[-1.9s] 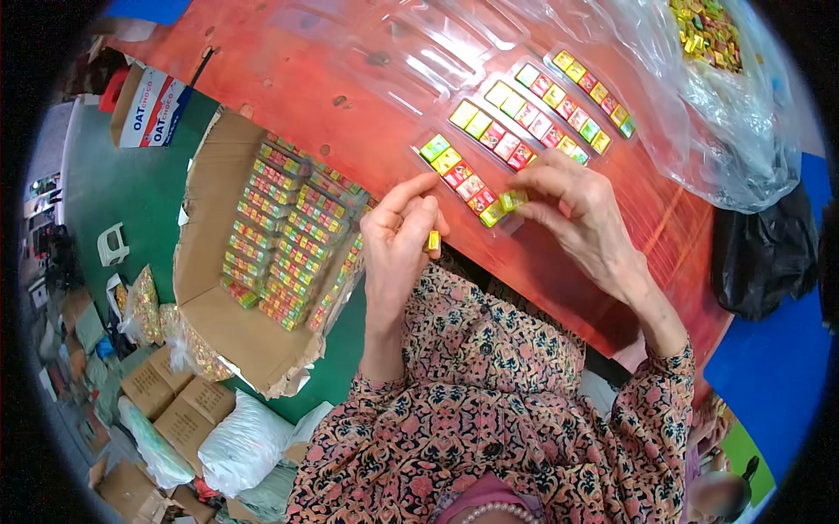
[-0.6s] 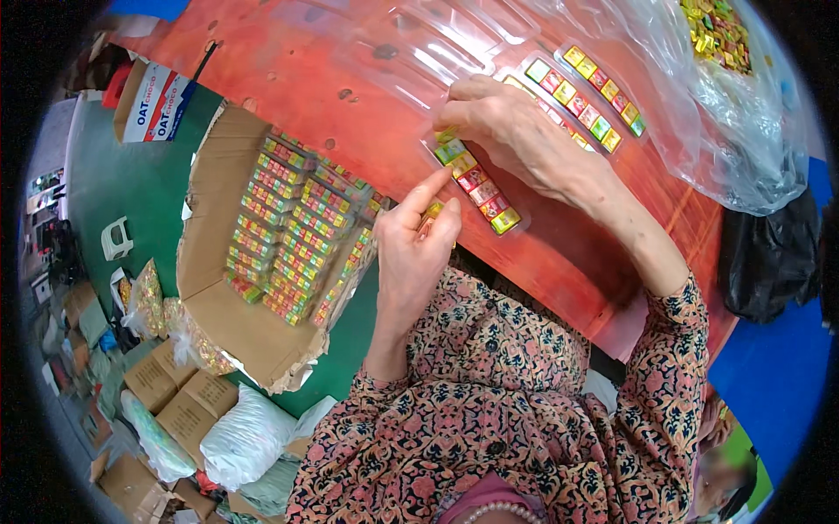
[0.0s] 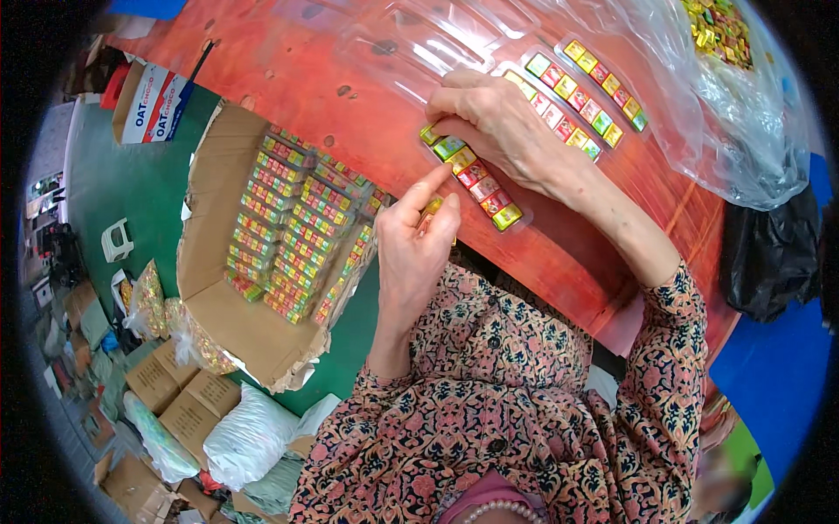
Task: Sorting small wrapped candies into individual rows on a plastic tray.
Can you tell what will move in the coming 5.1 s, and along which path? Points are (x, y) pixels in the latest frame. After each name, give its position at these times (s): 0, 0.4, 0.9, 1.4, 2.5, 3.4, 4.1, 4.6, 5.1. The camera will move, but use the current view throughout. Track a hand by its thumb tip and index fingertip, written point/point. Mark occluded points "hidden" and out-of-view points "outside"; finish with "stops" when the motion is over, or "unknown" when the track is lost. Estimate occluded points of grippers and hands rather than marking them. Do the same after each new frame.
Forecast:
handful of wrapped candies: (431, 210) (431, 211) (431, 213) (436, 216) (451, 210) (452, 212) (456, 213) (438, 232) (451, 227)
green wrapped candy: (447, 147) (447, 147) (447, 147) (447, 147) (447, 147) (447, 144) (449, 143) (526, 242) (511, 241)
right hand: (442, 124)/(438, 114) (445, 126)/(444, 116) (528, 198)/(533, 175) (508, 200)/(513, 180) (470, 145)/(473, 132) (460, 137)/(459, 120) (464, 145)/(463, 134) (540, 246)/(537, 234) (528, 247)/(519, 233)

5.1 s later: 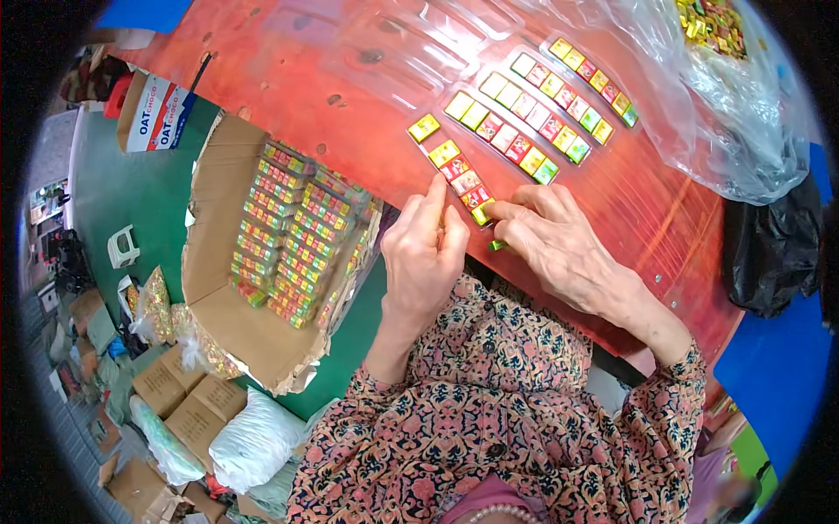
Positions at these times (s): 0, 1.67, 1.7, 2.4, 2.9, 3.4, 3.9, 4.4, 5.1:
handful of wrapped candies: (440, 231) (443, 232) (443, 233) (373, 233) (380, 216) (384, 212) (388, 208) (389, 205) (402, 201)
green wrapped candy: (498, 244) (482, 213) (483, 213) (495, 215) stops
left hand: (449, 212)/(439, 177) (451, 210)/(443, 173) (451, 210)/(444, 173) (351, 195)/(402, 175) (341, 191)/(384, 153) unknown
right hand: (518, 249)/(508, 235) (507, 242)/(496, 220) (507, 242)/(496, 221) (535, 233)/(524, 213) (527, 179)/(521, 166) (458, 138)/(444, 118) (460, 129)/(448, 113) (453, 130)/(439, 117) (455, 127)/(443, 120)

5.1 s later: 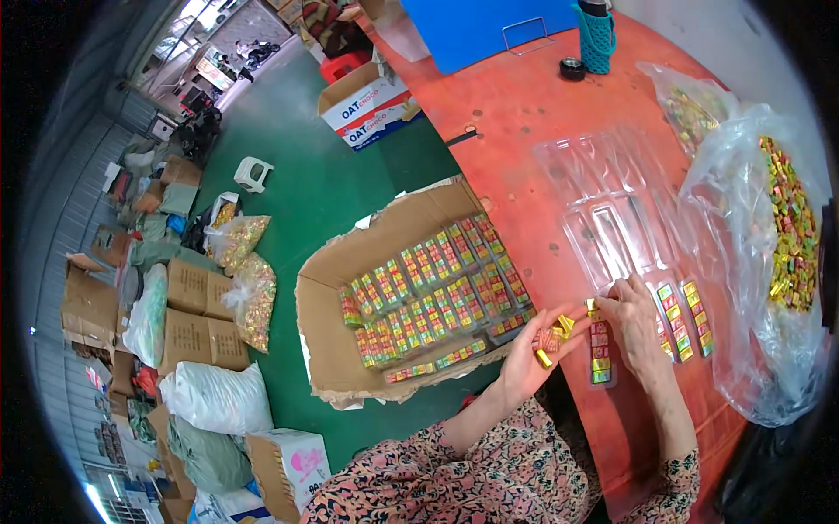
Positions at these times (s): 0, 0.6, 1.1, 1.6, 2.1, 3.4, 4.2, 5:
handful of wrapped candies: (551, 339) (557, 342) (558, 339) (567, 347) (544, 338) (553, 336) (523, 328) (561, 363)
yellow wrapped candy: (593, 305) (595, 307) (594, 303) (609, 307) (626, 312) (613, 324) hidden hidden
left hand: (544, 311)/(574, 305) (549, 314)/(578, 307) (546, 311)/(575, 304) (553, 322)/(574, 317) (529, 306)/(568, 305) (546, 311)/(566, 312) (516, 314)/(535, 305) (578, 366)/(581, 350)
right hand: (609, 313)/(605, 304) (606, 312)/(606, 305) (607, 307)/(609, 297) (615, 313)/(617, 304) (629, 315)/(624, 303) (622, 327)/(615, 320) (797, 266)/(799, 257) (626, 312)/(624, 298)

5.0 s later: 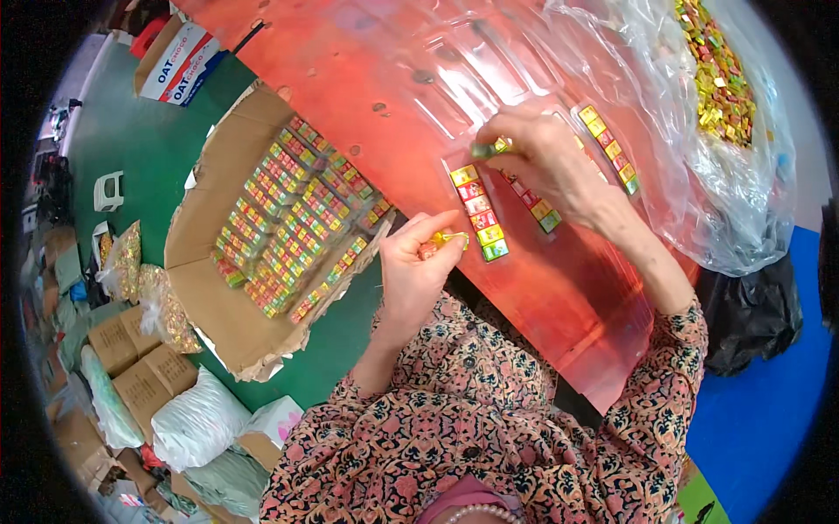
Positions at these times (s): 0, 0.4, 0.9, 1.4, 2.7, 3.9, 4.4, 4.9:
handful of wrapped candies: (437, 244) (441, 248) (435, 245) (456, 227) (432, 132) (445, 70) (495, 45) (490, 58)
green wrapped candy: (488, 149) (450, 163) (460, 166) stops
yellow wrapped candy: hidden hidden hidden hidden (456, 116) (471, 55) (517, 37) (511, 47)
left hand: (459, 241)/(456, 219) (461, 245)/(458, 219) (456, 240)/(451, 213) (475, 228)/(470, 204) (438, 107)/(448, 98) (457, 43)/(462, 42) (512, 27)/(512, 25) (506, 40)/(509, 38)
right hand: (499, 156)/(490, 139) (471, 170)/(464, 160) (485, 212)/(487, 202) (504, 257)/(501, 239) (625, 49)/(621, 39) (542, 43)/(541, 31) (573, 52)/(574, 45) (553, 70)/(552, 63)

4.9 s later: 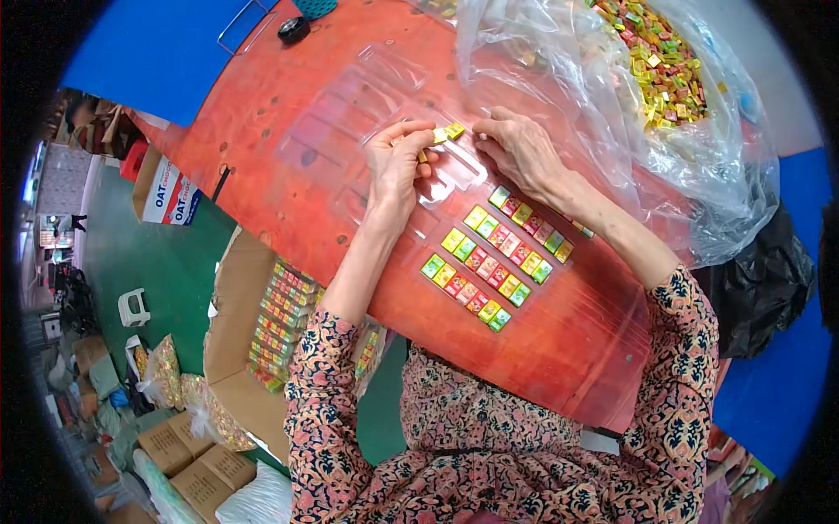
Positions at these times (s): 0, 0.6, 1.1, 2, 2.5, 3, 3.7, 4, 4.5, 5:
handful of wrapped candies: (423, 156) (435, 158) (401, 138) hidden hidden hidden (647, 42) (630, 41) (594, 59) (399, 217)
yellow wrapped candy: (455, 130) (482, 119) (506, 111) hidden hidden hidden hidden hidden hidden hidden
left hand: (430, 133)/(433, 128) (444, 131)/(447, 125) (401, 108)/(418, 110) (598, 8)/(593, 4) (622, 55)/(615, 40) (663, 62)/(654, 52) (645, 12)/(654, 20) (630, 9)/(637, 21) (596, 19)/(608, 37) (395, 171)/(416, 179)
right hand: (484, 141)/(483, 132) (462, 129)/(458, 120) (509, 100)/(495, 99) (659, 77)/(670, 70) (654, 76)/(664, 64) (656, 63)/(660, 56) (687, 20)/(671, 16) (697, 52)/(682, 57) (633, 57)/(630, 51) (638, 37)/(631, 36)

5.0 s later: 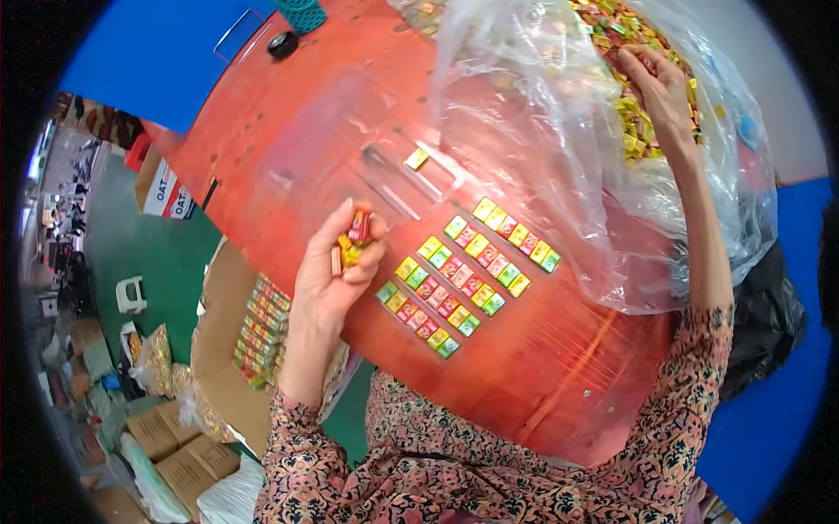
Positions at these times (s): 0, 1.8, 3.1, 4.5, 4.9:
handful of wrapped candies: (350, 245) (340, 294) stops
red wrapped candy: hidden (478, 153) hidden (422, 144) (422, 146)
left hand: (348, 200)/(369, 208) (332, 263)/(346, 267) (319, 267)/(333, 271) stops
right hand: (625, 53)/(618, 52) (455, 154)/(474, 165) (412, 131)/(435, 141) (462, 165)/(468, 160) (432, 146)/(431, 140)

